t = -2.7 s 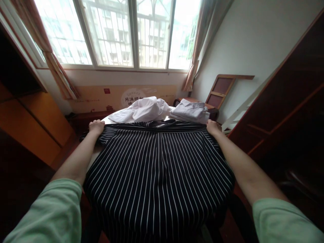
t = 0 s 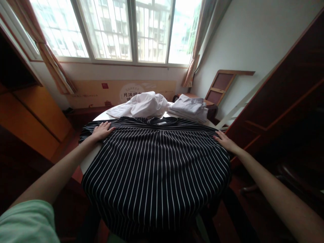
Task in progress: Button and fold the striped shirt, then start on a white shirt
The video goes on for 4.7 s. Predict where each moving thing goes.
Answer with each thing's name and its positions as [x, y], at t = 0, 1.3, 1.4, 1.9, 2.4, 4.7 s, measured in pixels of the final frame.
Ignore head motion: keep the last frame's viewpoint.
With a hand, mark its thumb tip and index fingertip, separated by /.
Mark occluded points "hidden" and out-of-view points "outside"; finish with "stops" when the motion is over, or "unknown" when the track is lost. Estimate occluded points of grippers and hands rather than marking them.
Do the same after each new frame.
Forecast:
left hand: [113, 128]/[111, 123] [148, 124]/[149, 124] [148, 124]/[150, 121] [150, 122]/[149, 115] [149, 123]/[147, 118] [105, 118]/[101, 117]
right hand: [214, 136]/[214, 132] [166, 116]/[167, 116] [165, 121]/[166, 119] [160, 120]/[164, 114] [171, 122]/[173, 119] [181, 124]/[181, 120]

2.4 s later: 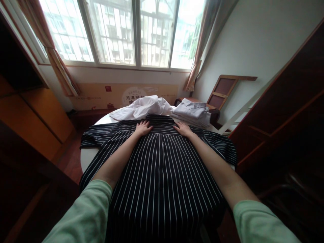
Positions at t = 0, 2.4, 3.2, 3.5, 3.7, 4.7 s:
left hand: [152, 127]/[150, 122] [109, 121]/[105, 120] [114, 138]/[111, 133] [108, 137]/[106, 136] unknown
right hand: [174, 126]/[176, 123] [185, 128]/[184, 125] [184, 128]/[184, 125] [184, 128]/[184, 125] [184, 126]/[183, 124] [153, 140]/[155, 141]

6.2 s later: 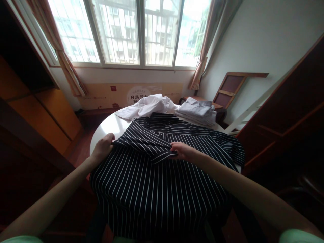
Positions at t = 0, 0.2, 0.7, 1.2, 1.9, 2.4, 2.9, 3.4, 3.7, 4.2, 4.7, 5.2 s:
left hand: [113, 143]/[114, 142] [113, 145]/[116, 145] [131, 125]/[132, 124] [136, 121]/[137, 123] [135, 122]/[136, 122] [134, 122]/[134, 121] [131, 120]/[132, 120] [134, 122]/[132, 121] [133, 124]/[130, 120] [116, 149]/[118, 143] [111, 148]/[111, 150] [115, 148]/[117, 147]
right hand: [170, 151]/[170, 147] [171, 153]/[170, 149] [170, 154]/[169, 152] [169, 155]/[168, 151] [167, 154]/[169, 152] [171, 142]/[173, 143] [168, 145]/[171, 140] [171, 144]/[174, 138] [170, 146]/[172, 139] [168, 148]/[171, 141] [168, 148]/[170, 141] [166, 163]/[159, 152]

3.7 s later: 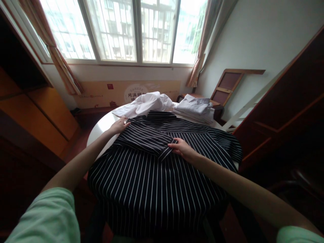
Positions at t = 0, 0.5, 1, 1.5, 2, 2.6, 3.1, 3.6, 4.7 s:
left hand: [130, 124]/[127, 119] [112, 150]/[114, 143] [106, 149]/[107, 150] [111, 149]/[113, 147] [108, 147]/[107, 149] [107, 147]/[108, 148] [107, 148]/[113, 140] [108, 149]/[118, 142] [137, 126]/[134, 122]
right hand: [168, 145]/[170, 139] [166, 148]/[168, 140] [166, 148]/[168, 141] [164, 163]/[157, 152] [163, 146]/[159, 147] [166, 153]/[158, 151] [172, 150]/[162, 144] [158, 165]/[151, 165] [160, 164]/[156, 154]

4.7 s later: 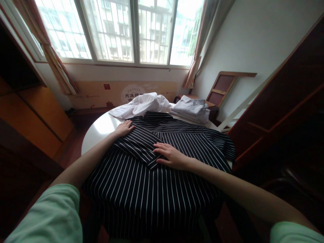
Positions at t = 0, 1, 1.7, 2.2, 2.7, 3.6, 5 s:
left hand: [135, 126]/[132, 122] [133, 126]/[131, 122] [132, 126]/[130, 121] [131, 126]/[131, 122] [164, 134]/[165, 130] [178, 132]/[178, 132] [167, 149]/[167, 151]
right hand: [158, 162]/[153, 153] [186, 156]/[182, 145] [215, 133]/[216, 133] unknown

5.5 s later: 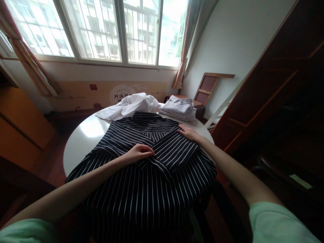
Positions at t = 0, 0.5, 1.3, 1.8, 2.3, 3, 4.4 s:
black striped shirt: [144, 169] [144, 169] [144, 169] [146, 169] [146, 169] [146, 169] [152, 168]
left hand: [153, 154]/[154, 156] [153, 153]/[154, 155] [153, 151]/[153, 147] [146, 143]/[146, 138] [124, 140]/[125, 133] [112, 140]/[107, 129] [145, 150]/[145, 145]
right hand: [178, 131]/[178, 126] [182, 124]/[177, 123] [183, 123]/[180, 121] [170, 129]/[169, 125] [166, 142]/[165, 134] [166, 140]/[166, 135] [128, 136]/[132, 129]

